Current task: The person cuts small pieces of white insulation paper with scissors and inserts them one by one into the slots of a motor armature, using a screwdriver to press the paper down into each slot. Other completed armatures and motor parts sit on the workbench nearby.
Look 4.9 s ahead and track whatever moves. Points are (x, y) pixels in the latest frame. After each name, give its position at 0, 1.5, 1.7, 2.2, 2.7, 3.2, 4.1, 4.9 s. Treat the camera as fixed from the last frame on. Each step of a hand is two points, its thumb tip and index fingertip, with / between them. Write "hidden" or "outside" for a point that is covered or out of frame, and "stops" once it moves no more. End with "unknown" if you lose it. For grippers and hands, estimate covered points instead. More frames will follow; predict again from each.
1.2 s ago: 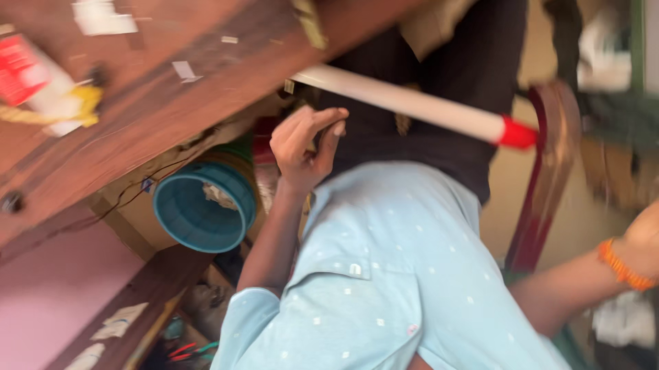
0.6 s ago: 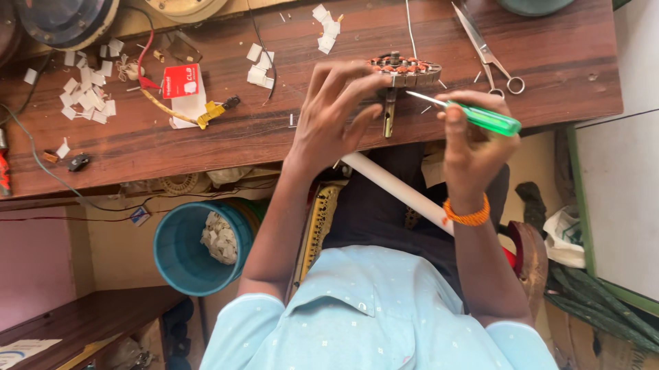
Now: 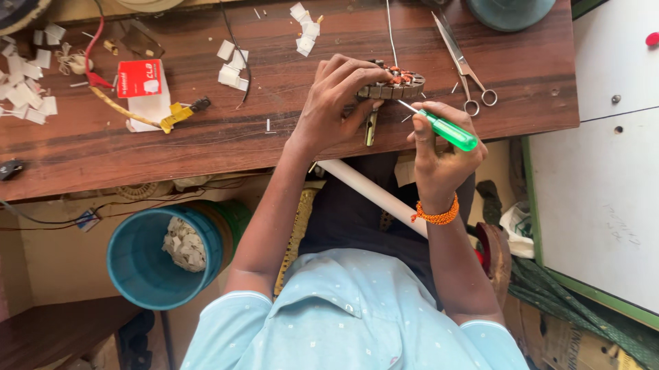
green-handled screwdriver: (441, 126) (487, 84) (468, 88) (450, 102) (426, 98) (472, 96) (448, 92) (457, 121)
left hand: (377, 104)/(384, 75) (387, 103)/(385, 70) (380, 105)/(383, 73) (383, 102)/(387, 69) (382, 102)/(400, 68) (386, 116)/(389, 75) (387, 102)/(389, 72) (381, 108)/(399, 77)
right hand: (416, 115)/(428, 104) (470, 76)/(470, 79) (446, 82)/(453, 80) (422, 95)/(435, 86) (403, 82)/(413, 69) (463, 91)/(461, 86) (421, 87)/(428, 80) (445, 118)/(445, 109)

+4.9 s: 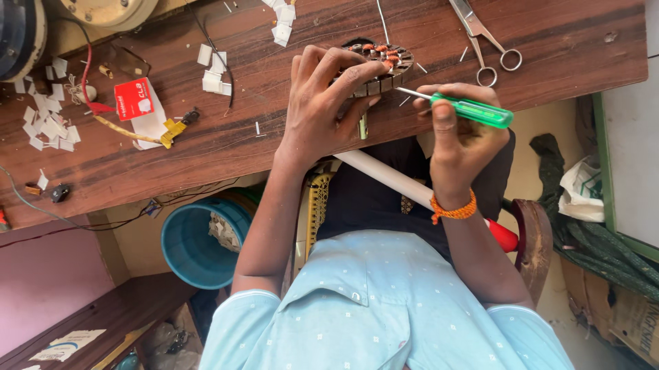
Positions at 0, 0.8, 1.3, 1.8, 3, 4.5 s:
green-handled screwdriver: (458, 106) (421, 125) (572, 136) (496, 139) (525, 139) (514, 144)
left hand: (371, 97)/(381, 63) (376, 90)/(381, 61) (358, 82)/(364, 60) (364, 92)/(367, 63) (370, 102)/(372, 68) (382, 103)/(372, 65)
right hand: (440, 105)/(445, 90) (396, 119)/(410, 98) (574, 136)/(552, 114) (485, 138)/(478, 118) (519, 135)/(510, 124) (507, 142)/(502, 133)

